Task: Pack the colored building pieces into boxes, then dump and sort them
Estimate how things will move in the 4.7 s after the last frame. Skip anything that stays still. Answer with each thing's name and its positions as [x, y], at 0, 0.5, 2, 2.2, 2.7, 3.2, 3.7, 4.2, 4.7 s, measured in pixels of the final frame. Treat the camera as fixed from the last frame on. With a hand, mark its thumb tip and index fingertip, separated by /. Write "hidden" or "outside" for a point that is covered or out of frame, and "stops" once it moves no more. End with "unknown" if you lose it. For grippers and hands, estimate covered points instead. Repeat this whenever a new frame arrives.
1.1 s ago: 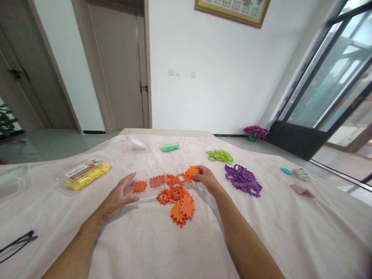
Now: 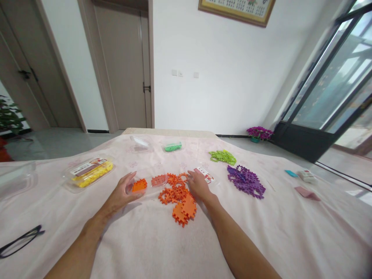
clear plastic box: [149, 184] [149, 185] [149, 185] [149, 184] [150, 185] [150, 185] [142, 183] [138, 182] [136, 180]
solid orange building piece: [139, 185] [140, 185] [140, 185] [140, 184] [140, 186] [141, 186] [134, 181] [130, 181] [128, 179]
orange lattice building piece: hidden hidden [180, 190] [184, 179] [190, 176] [163, 170] [150, 173] [146, 172] [143, 170]
left hand: [143, 191]/[136, 174] [142, 191]/[137, 174] [143, 190]/[137, 174] [143, 191]/[138, 174] [143, 191]/[138, 175] [144, 193]/[140, 175] [137, 186]/[129, 171] [136, 183]/[125, 171] [132, 181]/[123, 171]
right hand: [189, 179]/[187, 174] [191, 175]/[190, 170] [179, 201]/[181, 190] [183, 185]/[183, 181] [190, 178]/[190, 176] [163, 171]/[162, 172] [164, 186]/[163, 177] [165, 199]/[159, 192] [153, 193]/[149, 182]

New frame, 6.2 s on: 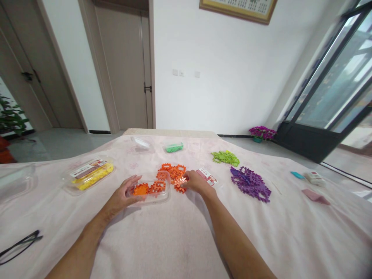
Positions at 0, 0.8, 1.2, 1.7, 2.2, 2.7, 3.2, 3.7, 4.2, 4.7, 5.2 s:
clear plastic box: [150, 189] [152, 192] [153, 193] [154, 191] [155, 191] [155, 190] [154, 190] [154, 190] [157, 192] [158, 192] [160, 191]
solid orange building piece: [141, 189] [142, 190] [145, 191] [144, 189] [145, 189] [145, 189] [144, 189] [145, 189] [148, 191] hidden hidden
solid orange building piece: [182, 183] [174, 174] [164, 189] [164, 188] [163, 188] [164, 188] [163, 188] [164, 188] hidden hidden hidden
solid orange building piece: hidden [181, 187] [181, 187] [181, 187] [181, 187] [181, 189] [180, 190] [180, 187] [171, 178] [151, 188] [151, 187]
left hand: [142, 195]/[141, 178] [144, 196]/[143, 178] [146, 198]/[145, 178] [146, 196]/[144, 178] [146, 196]/[144, 178] [146, 196]/[145, 178] [146, 196]/[144, 178] [146, 196]/[144, 178] [150, 198]/[149, 179] [154, 199]/[151, 178] [153, 200]/[154, 192]
right hand: [183, 187]/[184, 179] [175, 172]/[175, 169] [174, 175]/[173, 170] [191, 180]/[190, 175] [192, 179]/[194, 176] [183, 189]/[185, 185] [182, 193]/[184, 187] [181, 188]/[183, 184] [170, 177]/[171, 179] [160, 180]/[158, 179] [190, 172]/[186, 166]

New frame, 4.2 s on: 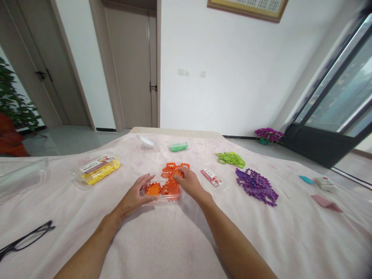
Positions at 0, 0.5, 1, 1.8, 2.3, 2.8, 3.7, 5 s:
clear plastic box: [162, 190] [163, 190] [165, 189] [155, 184] stops
solid orange building piece: [176, 177] [157, 186] [157, 185] hidden hidden hidden hidden hidden
orange lattice building piece: hidden hidden hidden hidden hidden hidden [183, 185] [185, 171]
left hand: [156, 196]/[154, 177] [159, 197]/[157, 176] [158, 198]/[159, 191] [150, 191]/[146, 184] [150, 190]/[147, 184] [149, 190]/[147, 184] [149, 189]/[147, 184] [151, 191]/[150, 187]
right hand: [176, 176]/[176, 178] [165, 178]/[163, 177] [194, 172]/[190, 166] [192, 177]/[188, 177] [192, 180]/[186, 177] [187, 180]/[188, 178] [197, 174]/[193, 172] [184, 168]/[185, 169]

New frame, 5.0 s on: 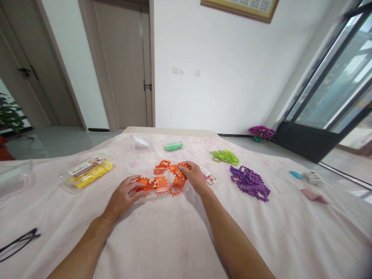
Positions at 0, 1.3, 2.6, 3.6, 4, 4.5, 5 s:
orange lattice building piece: [179, 170] [161, 182] hidden hidden hidden hidden hidden
orange lattice building piece: [177, 187] [178, 184] [152, 184] [152, 185] hidden hidden hidden
solid orange building piece: [173, 168] [173, 168] [173, 168] [173, 168] [174, 169] [179, 167] [161, 180]
left hand: [145, 192]/[144, 187] [146, 191]/[145, 186] [151, 193]/[145, 172] [153, 195]/[148, 187] [148, 190]/[147, 179] [144, 188]/[143, 178] [147, 189]/[147, 180]
right hand: [178, 167]/[179, 168] [177, 190]/[179, 178] [158, 176]/[158, 175] [189, 168]/[185, 164] [176, 177]/[174, 175] [182, 168]/[181, 169] [162, 174]/[164, 177]

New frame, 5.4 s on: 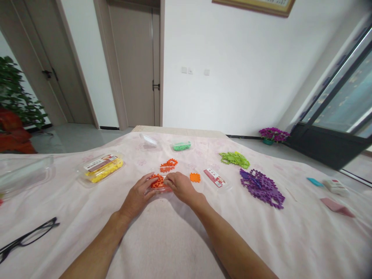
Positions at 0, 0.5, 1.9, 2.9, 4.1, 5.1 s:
clear plastic box: [163, 184] [163, 184] [164, 184] [167, 184] [166, 184] [149, 174]
solid orange square building piece: [195, 177] [195, 177] [195, 177] [193, 177] [174, 181] [156, 166]
left hand: [157, 189]/[158, 179] [157, 189]/[158, 179] [158, 190]/[158, 178] [162, 194]/[164, 180] [159, 191]/[163, 182] [142, 180]/[141, 171]
right hand: [165, 182]/[166, 185] [165, 182]/[165, 184] [165, 182]/[169, 190] [194, 173]/[192, 167] [178, 180]/[175, 174] [165, 175]/[164, 165]

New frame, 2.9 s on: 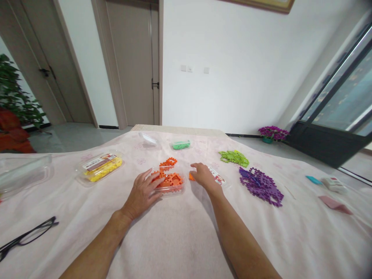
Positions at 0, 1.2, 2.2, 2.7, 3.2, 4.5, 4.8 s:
clear plastic box: [166, 183] [165, 183] [148, 173] [149, 175] [160, 180] [163, 182] [164, 181]
solid orange square building piece: [192, 176] [173, 180] [154, 165] [155, 167] [170, 174] [173, 178] [174, 178]
orange lattice building piece: [171, 162] [171, 162] [170, 160] [175, 166] [186, 174] [189, 173] [183, 169]
left hand: [161, 192]/[164, 179] [158, 190]/[162, 180] [141, 179]/[140, 170] [142, 180]/[141, 171] [156, 186]/[155, 177] [158, 188]/[153, 171] [159, 190]/[154, 171]
right hand: [193, 172]/[191, 166] [177, 179]/[174, 173] [164, 174]/[163, 163] [166, 179]/[167, 174] [183, 184]/[178, 182] [194, 168]/[192, 167] [186, 164]/[183, 164]

